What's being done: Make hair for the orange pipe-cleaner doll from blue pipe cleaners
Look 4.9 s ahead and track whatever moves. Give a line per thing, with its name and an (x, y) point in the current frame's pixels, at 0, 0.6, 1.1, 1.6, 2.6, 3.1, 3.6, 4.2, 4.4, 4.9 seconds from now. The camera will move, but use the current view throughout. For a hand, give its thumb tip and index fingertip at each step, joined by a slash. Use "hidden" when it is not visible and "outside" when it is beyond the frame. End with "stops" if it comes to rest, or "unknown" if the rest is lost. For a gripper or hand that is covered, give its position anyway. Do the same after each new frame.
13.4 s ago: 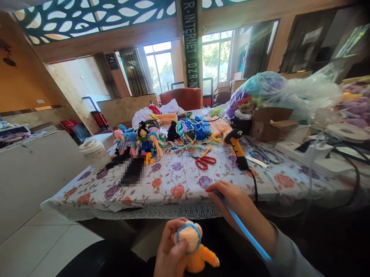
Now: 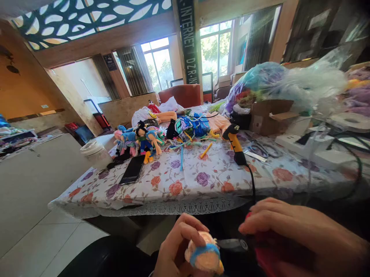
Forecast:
orange pipe-cleaner doll: (206, 255) (218, 257) (219, 247) (213, 234) (163, 170) stops
red-handled scissors: hidden (235, 244) (236, 233) (245, 205) (181, 171) (131, 198) (135, 213) (136, 216) (133, 216) (142, 209)
left hand: (216, 263)/(202, 253) (232, 260)/(223, 253) (233, 249)/(226, 248) (221, 233)/(213, 231) (155, 166)/(158, 165) (124, 208)/(122, 218) (103, 204)/(98, 214) (127, 225)/(134, 232) (126, 221)/(130, 236) (107, 198)/(103, 212)

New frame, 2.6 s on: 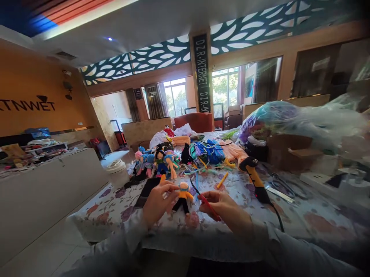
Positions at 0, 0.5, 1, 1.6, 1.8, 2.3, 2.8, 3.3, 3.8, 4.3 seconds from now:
red-handled scissors: (204, 201) (155, 224) (155, 242) (158, 246) (156, 245) (166, 239) (166, 234) (157, 239) stops
left hand: (178, 192)/(181, 191) (148, 234)/(145, 246) (123, 225)/(116, 237) (153, 255)/(156, 265) (152, 250)/(152, 270) (131, 219)/(125, 235) (130, 226)/(129, 233) (159, 248)/(160, 267) (156, 244)/(152, 269) (152, 247)/(146, 270)
right hand: (199, 209)/(198, 202) (145, 239)/(146, 228) (153, 250)/(151, 237) (166, 257)/(157, 232) (163, 257)/(156, 230) (169, 249)/(167, 222) (168, 243)/(168, 240) (164, 244)/(160, 255) (175, 234)/(172, 241) (162, 242)/(162, 245)

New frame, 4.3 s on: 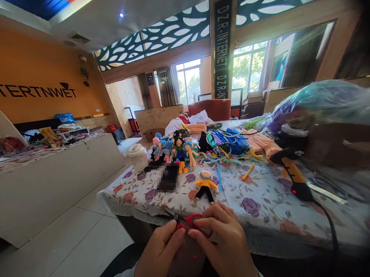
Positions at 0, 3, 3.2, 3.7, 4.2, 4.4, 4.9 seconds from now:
orange pipe-cleaner doll: (205, 184) (205, 184) (205, 184) (203, 186) (210, 219) (211, 226) (219, 237)
red-handled scissors: (185, 222) (335, 204) stops
left hand: (184, 229)/(179, 250) (179, 228)/(175, 243) (180, 233)/(175, 251) (190, 232)/(188, 247) (215, 222)/(215, 214) (217, 228)/(217, 219) (224, 247)/(220, 223)
right hand: (193, 226)/(194, 229) (264, 201)/(259, 211) (214, 210)/(204, 202) (211, 195)/(212, 198) (220, 243)/(223, 246) (229, 244)/(236, 257) (229, 244)/(231, 250)

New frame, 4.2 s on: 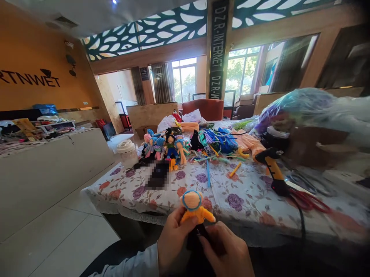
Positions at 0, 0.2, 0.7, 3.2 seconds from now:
orange pipe-cleaner doll: (196, 215) (197, 221) (203, 231) (186, 226)
left hand: (200, 217)/(201, 210) (202, 223)/(203, 214) (207, 240)/(205, 218) (184, 204)/(190, 207)
right hand: (204, 237)/(207, 239) (212, 238)/(218, 249) (212, 238)/(214, 243) (175, 249)/(173, 246)

